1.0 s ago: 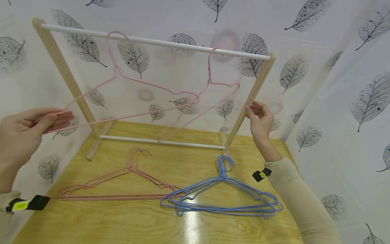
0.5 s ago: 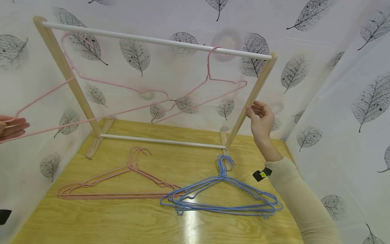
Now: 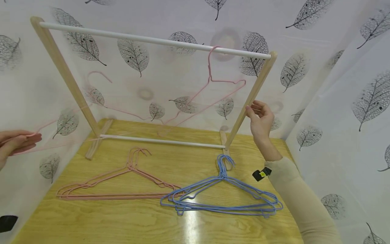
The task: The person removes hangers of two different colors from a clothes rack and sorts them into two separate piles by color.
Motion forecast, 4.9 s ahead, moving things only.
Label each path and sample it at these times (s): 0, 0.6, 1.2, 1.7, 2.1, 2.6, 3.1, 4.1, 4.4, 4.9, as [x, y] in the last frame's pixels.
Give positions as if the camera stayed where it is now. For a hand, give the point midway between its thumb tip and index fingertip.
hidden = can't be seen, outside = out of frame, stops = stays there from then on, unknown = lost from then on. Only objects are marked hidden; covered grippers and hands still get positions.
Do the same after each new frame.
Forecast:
pink wire hanger: [96, 120] [124, 169] [127, 177] [128, 180] [128, 180] [128, 180] [128, 180] hidden hidden hidden
pink wire hanger: [207, 95] [207, 95] [207, 95] [207, 95] [207, 95] [207, 95] [207, 95] [206, 94] [206, 93] [197, 87]
left hand: [35, 134] [69, 163] [77, 178] [79, 176] [94, 152] [134, 123] [166, 102] [209, 80] [209, 78] [199, 70]

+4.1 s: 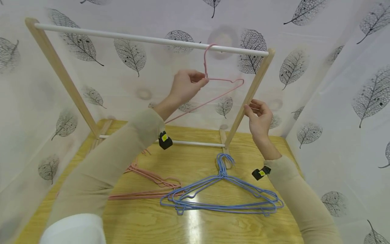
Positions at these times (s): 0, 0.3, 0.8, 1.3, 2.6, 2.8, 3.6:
pink wire hanger: [204, 93] [203, 92] [194, 86] [171, 89] [135, 156] [131, 166] hidden
left hand: [207, 78] [207, 76] [196, 68] [173, 70] [135, 143] [132, 151] unknown

